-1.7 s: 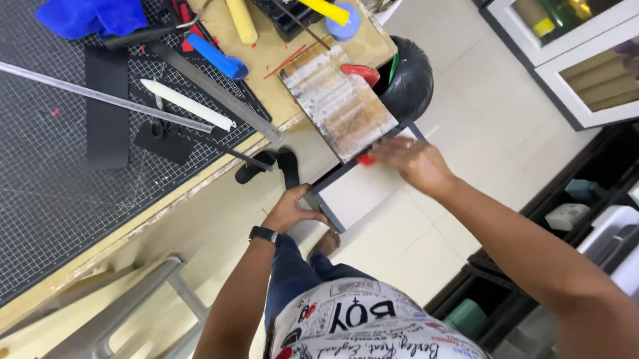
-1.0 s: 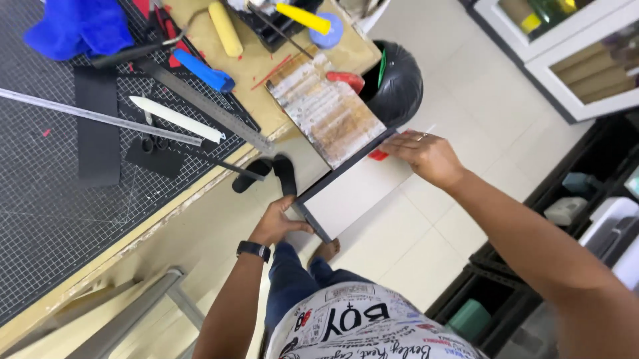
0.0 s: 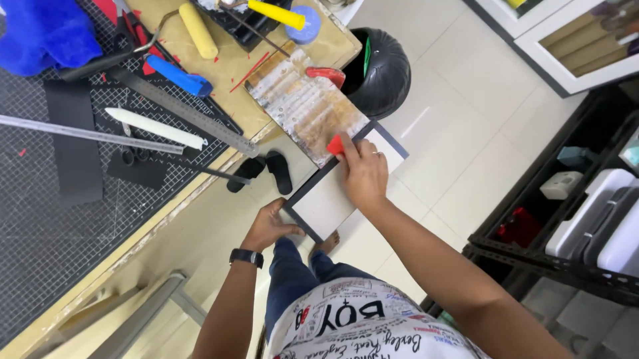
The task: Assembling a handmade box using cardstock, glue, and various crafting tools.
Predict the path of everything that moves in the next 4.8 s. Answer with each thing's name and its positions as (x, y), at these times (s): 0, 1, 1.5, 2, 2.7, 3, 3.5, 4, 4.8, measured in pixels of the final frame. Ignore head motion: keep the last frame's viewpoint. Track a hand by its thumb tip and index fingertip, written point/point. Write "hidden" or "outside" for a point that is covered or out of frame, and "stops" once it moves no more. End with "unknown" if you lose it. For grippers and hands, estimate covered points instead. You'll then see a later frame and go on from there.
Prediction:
white box with black edges: (344, 183) (344, 183) (348, 180) (346, 180) (346, 184) (351, 177) (355, 174) (355, 175) (350, 180)
red plastic scraper: (336, 146) (397, 111) (341, 149) (393, 111) (384, 121) (366, 127) (340, 164) (374, 133) (314, 183)
left hand: (308, 236)/(298, 214) (308, 234)/(296, 213) (312, 230)/(301, 208) (315, 233)/(304, 209) (312, 230)/(302, 205) (319, 226)/(309, 202) (321, 223)/(309, 202) (322, 225)/(309, 203) (313, 233)/(299, 211)
right hand: (339, 157)/(342, 136) (396, 122)/(407, 104) (348, 162)/(349, 147) (392, 121)/(403, 100) (381, 131)/(391, 111) (371, 139)/(374, 123) (345, 176)/(342, 154) (376, 146)/(382, 127) (324, 197)/(318, 182)

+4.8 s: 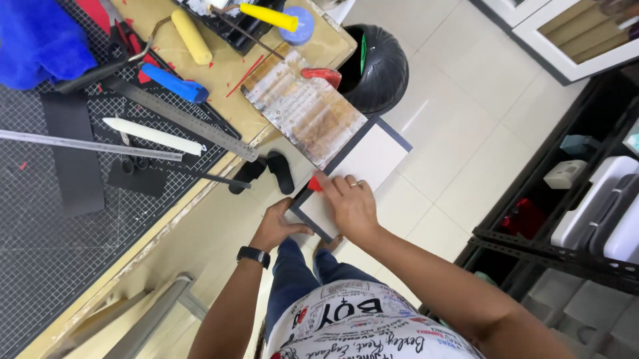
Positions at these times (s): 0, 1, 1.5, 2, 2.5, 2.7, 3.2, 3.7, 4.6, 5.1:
white box with black edges: (351, 178) (367, 164) (379, 150) (378, 144) (381, 142) (367, 156) (354, 179) (348, 183) (368, 226) (312, 282)
red plastic scraper: (316, 183) (363, 139) (372, 125) (349, 144) (332, 167) (318, 182) (321, 172) (371, 119) (456, 163) (423, 240)
left hand: (316, 233)/(302, 212) (331, 213)/(319, 193) (345, 201)/(337, 181) (345, 199)/(335, 181) (340, 201)/(328, 183) (334, 218)/(318, 193) (318, 232)/(304, 210) (315, 233)/(303, 211) (332, 280)/(320, 254) (255, 331)/(260, 294)
right hand: (325, 197)/(320, 182) (366, 150)/(368, 131) (375, 139)/(380, 117) (358, 154)/(353, 133) (336, 177)/(333, 159) (326, 194)/(320, 179) (335, 184)/(324, 167) (380, 132)/(378, 113) (449, 164)/(466, 155) (415, 239)/(433, 233)

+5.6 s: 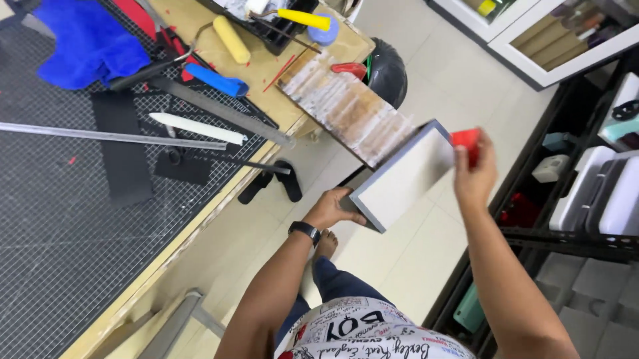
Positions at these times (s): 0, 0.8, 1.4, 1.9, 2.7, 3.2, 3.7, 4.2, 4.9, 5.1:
white box with black edges: (398, 177) (385, 156) (383, 157) (381, 154) (383, 156) (384, 154) (379, 161) (379, 162) (382, 159) (376, 164)
red plastic scraper: (466, 145) (400, 108) (386, 125) (394, 115) (391, 120) (366, 150) (396, 113) (399, 108) (370, 143) (393, 112)
left hand: (368, 223)/(363, 202) (363, 207)/(350, 189) (360, 209)/(346, 192) (358, 207)/(345, 191) (362, 209)/(347, 192) (363, 211)/(347, 193) (362, 213)/(348, 195) (359, 214)/(346, 194) stops
right hand: (460, 143)/(482, 126) (401, 117)/(405, 99) (389, 135)/(391, 117) (399, 127)/(401, 107) (394, 131)/(396, 111) (375, 160)/(367, 145) (400, 125)/(403, 104) (400, 119)/(405, 99) (377, 155)/(372, 139) (400, 123)/(396, 103)

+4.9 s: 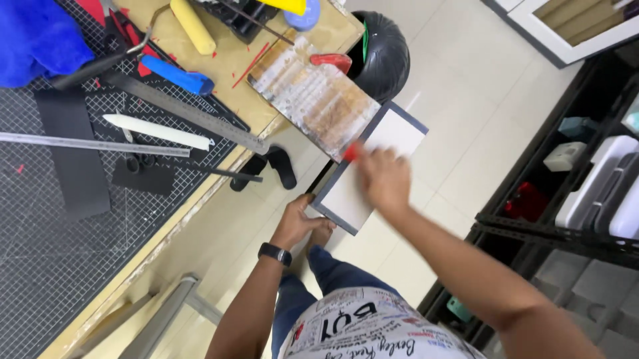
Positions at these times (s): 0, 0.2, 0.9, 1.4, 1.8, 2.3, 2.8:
white box with black edges: (367, 169) (362, 173) (376, 158) (381, 156) (409, 223) outside outside
red plastic scraper: (352, 153) (381, 115) (326, 188) (364, 158) (447, 181) (343, 244) (120, 240)
left hand: (338, 227)/(325, 206) (337, 228)/(323, 207) (339, 225)/(330, 206) (352, 215)/(341, 195) (384, 272)/(387, 246) outside outside
right hand: (359, 166)/(354, 148) (388, 128)/(385, 106) (337, 197)/(325, 180) (368, 170)/(370, 156) (441, 184)/(459, 162) (335, 244)/(346, 219) (123, 253)/(113, 218)

